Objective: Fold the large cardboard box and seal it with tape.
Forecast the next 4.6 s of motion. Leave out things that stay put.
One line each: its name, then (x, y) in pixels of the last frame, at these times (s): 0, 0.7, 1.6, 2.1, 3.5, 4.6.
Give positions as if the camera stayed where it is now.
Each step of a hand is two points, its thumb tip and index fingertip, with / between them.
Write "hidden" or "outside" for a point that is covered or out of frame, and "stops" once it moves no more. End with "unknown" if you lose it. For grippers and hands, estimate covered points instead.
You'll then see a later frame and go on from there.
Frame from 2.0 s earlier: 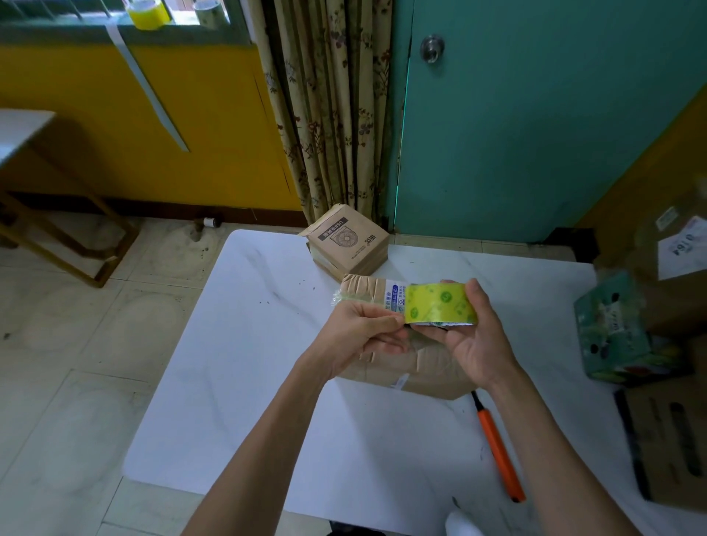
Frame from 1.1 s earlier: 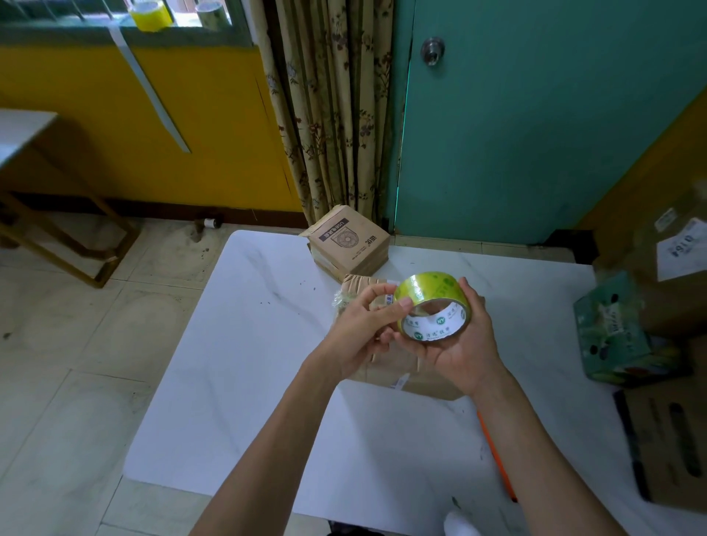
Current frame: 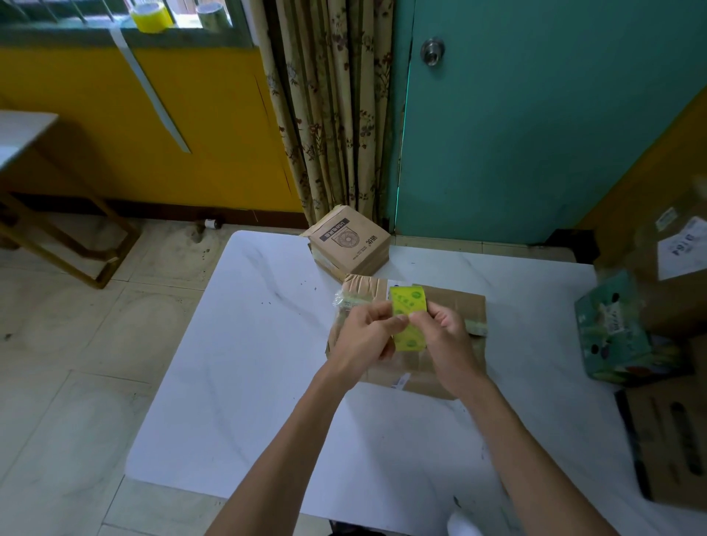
yellow-green roll of clear tape: (409, 317) (416, 336) (411, 345) (420, 340) (419, 335) (458, 313)
left hand: (399, 318)/(409, 323) (426, 327)/(420, 333) (413, 327)/(415, 338) (409, 310)/(418, 324) (420, 330)/(407, 338) (340, 308)/(330, 304)
right hand: (407, 314)/(391, 307) (434, 279)/(423, 337) (424, 276)/(416, 332) (425, 277)/(424, 329) (434, 275)/(422, 321) (485, 264)/(491, 295)

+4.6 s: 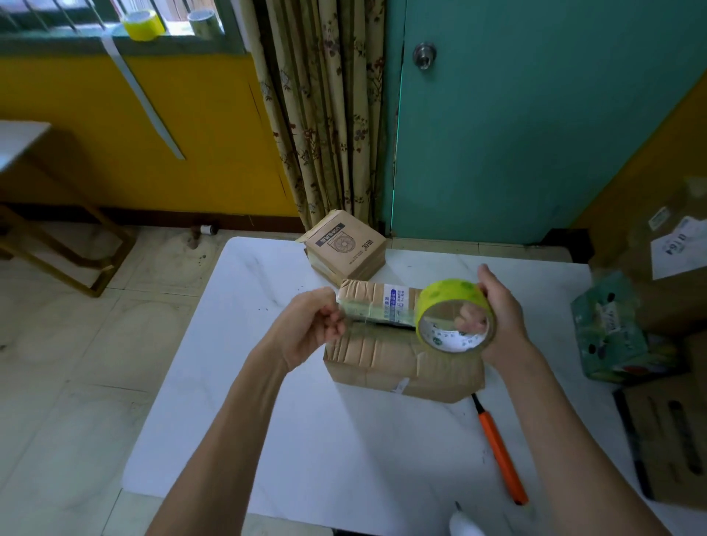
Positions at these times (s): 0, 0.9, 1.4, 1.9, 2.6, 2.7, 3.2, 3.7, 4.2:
yellow-green roll of clear tape: (454, 317) (434, 319) (410, 320) (418, 327) (435, 313) (430, 316) (429, 319) (427, 323) (511, 358)
left hand: (337, 315)/(325, 311) (356, 284)/(357, 276) (345, 268)/(342, 256) (311, 283)/(315, 279) (302, 304)/(302, 303) (308, 313)/(308, 313) (322, 309)/(302, 302) (368, 283)/(356, 279) (368, 283)/(363, 285)
right hand: (480, 268)/(487, 299) (447, 309)/(437, 281) (411, 363)/(431, 328) (409, 341)/(420, 327) (402, 296)/(437, 304) (396, 298)/(426, 302) (391, 305)/(413, 298) (402, 312)/(441, 321) (494, 320)/(527, 353)

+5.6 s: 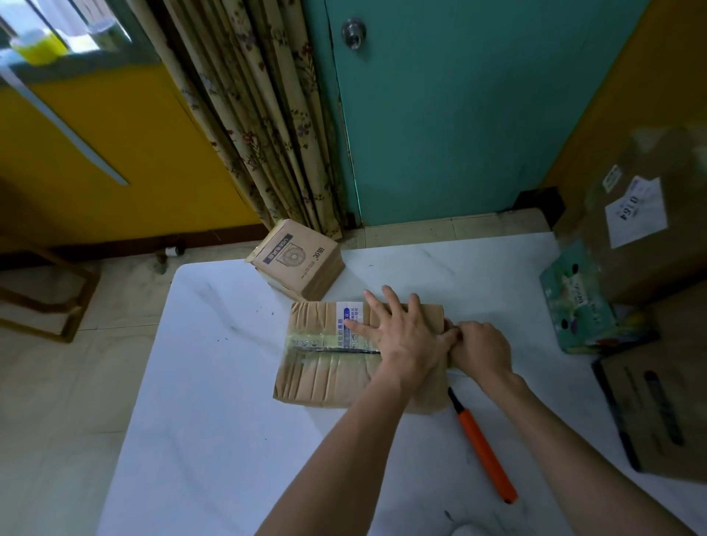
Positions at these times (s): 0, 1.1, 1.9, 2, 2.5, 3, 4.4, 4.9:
yellow-green roll of clear tape: hidden (311, 321) (331, 339) (338, 337) (339, 337) (384, 355) (263, 382) (391, 350)
large cardboard box: (362, 355) (280, 340) (242, 341) (257, 351) (264, 352) (307, 368) (320, 384) (325, 382)
left hand: (456, 326)/(413, 304) (273, 288)/(270, 277) (204, 288)/(216, 294) (212, 308)/(232, 313) (228, 286)/(225, 297) (272, 290)/(272, 311) (243, 350)/(254, 353) (243, 349)/(257, 342)
right hand: (451, 325)/(462, 352) (295, 289)/(338, 321) (315, 294)/(337, 328) (324, 291)/(351, 324) (328, 299)/(358, 331) (361, 326)/(410, 352) (236, 348)/(292, 363) (357, 320)/(400, 333)

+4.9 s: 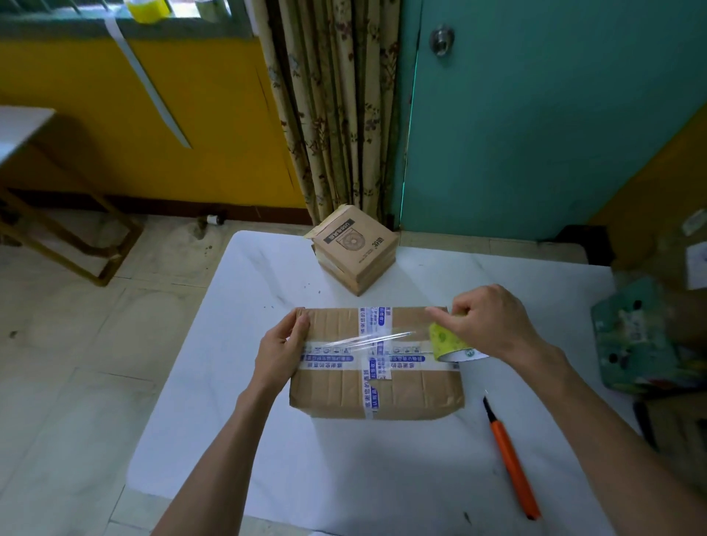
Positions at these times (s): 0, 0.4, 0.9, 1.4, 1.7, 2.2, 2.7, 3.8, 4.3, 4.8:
yellow-green roll of clear tape: (455, 343) (477, 359) hidden hidden hidden (480, 361) (409, 345) (378, 369) (396, 364) (420, 413)
large cardboard box: (377, 362) (378, 362) (383, 361) (380, 359) (379, 360) (355, 356) (331, 352) (280, 356) (289, 355) (306, 359)
left hand: (306, 315)/(317, 312) (305, 316)/(320, 316) (318, 325)/(308, 302) (458, 327)/(424, 298) (460, 321)/(422, 311) (431, 310)/(409, 308) (321, 292)/(323, 292) (235, 313)/(252, 298) (241, 304)/(241, 284) (259, 296)/(260, 290)
right hand: (426, 308)/(466, 328) (460, 316)/(499, 349) (458, 318)/(466, 346) (458, 319)/(462, 345) (459, 326)/(482, 358) (478, 319)/(517, 351) (396, 307)/(437, 341) (362, 320)/(402, 349) (391, 313)/(412, 352) (413, 363)/(445, 400)

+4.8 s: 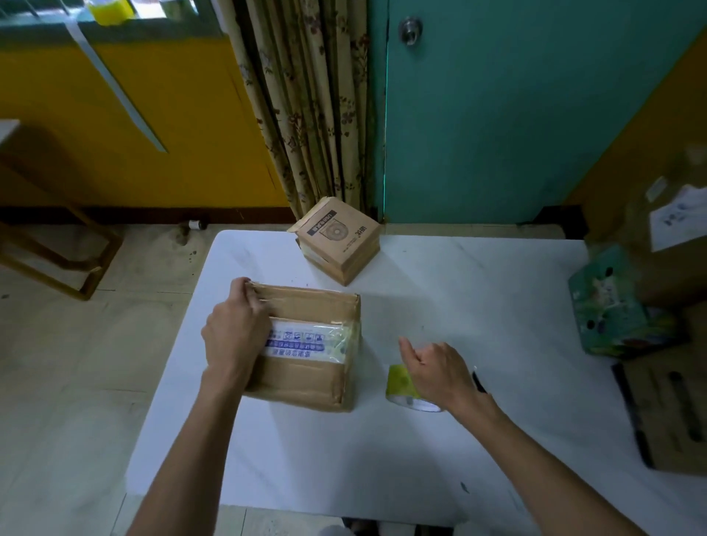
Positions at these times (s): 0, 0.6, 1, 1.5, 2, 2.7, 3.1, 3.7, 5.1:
yellow-green roll of clear tape: (411, 388) (407, 389) (415, 381) (414, 382) (392, 366) (395, 371) (395, 378) (393, 373) (393, 364)
orange utility knife: (478, 382) (478, 382) (478, 382) (478, 382) (505, 412) (476, 376) (469, 365) (447, 358) (467, 361)
left hand: (245, 287)/(246, 282) (395, 314)/(394, 308) (397, 356)/(377, 353) (394, 350)/(380, 345) (384, 348)/(376, 358) (385, 351)/(377, 356) (390, 354)/(381, 357) (388, 354)/(378, 361) (383, 353)/(385, 345)
right hand: (401, 341)/(434, 373) (402, 346)/(420, 382) (417, 339)/(440, 375) (416, 340)/(435, 374) (485, 419)/(503, 415) (434, 382)/(430, 378) (410, 373)/(412, 364) (396, 365)/(387, 342) (407, 379)/(408, 349)

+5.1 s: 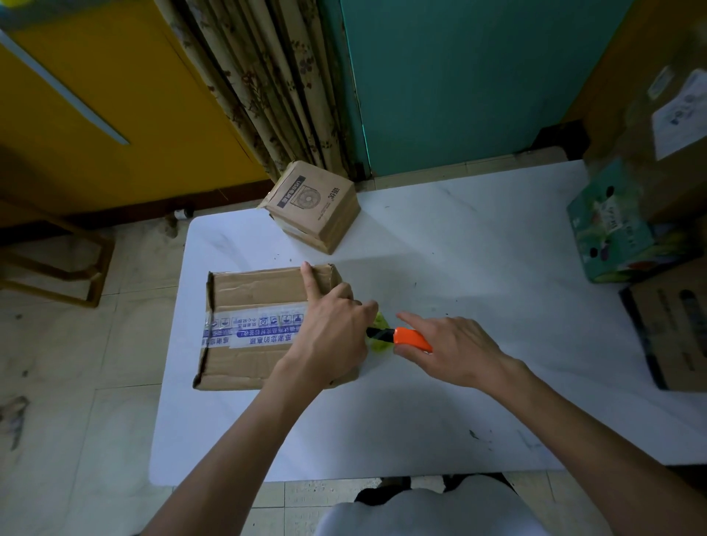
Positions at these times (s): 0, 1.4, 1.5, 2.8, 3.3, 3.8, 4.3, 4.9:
yellow-green roll of clear tape: (379, 333) (369, 303) (374, 305) (417, 362) (414, 362) (427, 373) (420, 362) (416, 402)
orange utility knife: (420, 340) (418, 330) (425, 333) (447, 366) (436, 364) (428, 342) (438, 341) (445, 390)
left hand: (366, 323)/(369, 314) (362, 324)/(367, 324) (361, 323)/(366, 322) (362, 317)/(368, 320) (369, 316)/(373, 319) (378, 320)/(382, 324) (375, 317)/(378, 319) (363, 297)/(365, 304)
right hand: (396, 345)/(395, 314) (395, 333)/(403, 323) (404, 337)/(412, 328) (425, 359)/(428, 365) (412, 357)/(429, 362) (402, 329)/(425, 346) (417, 325)/(438, 348) (416, 360)/(431, 378)

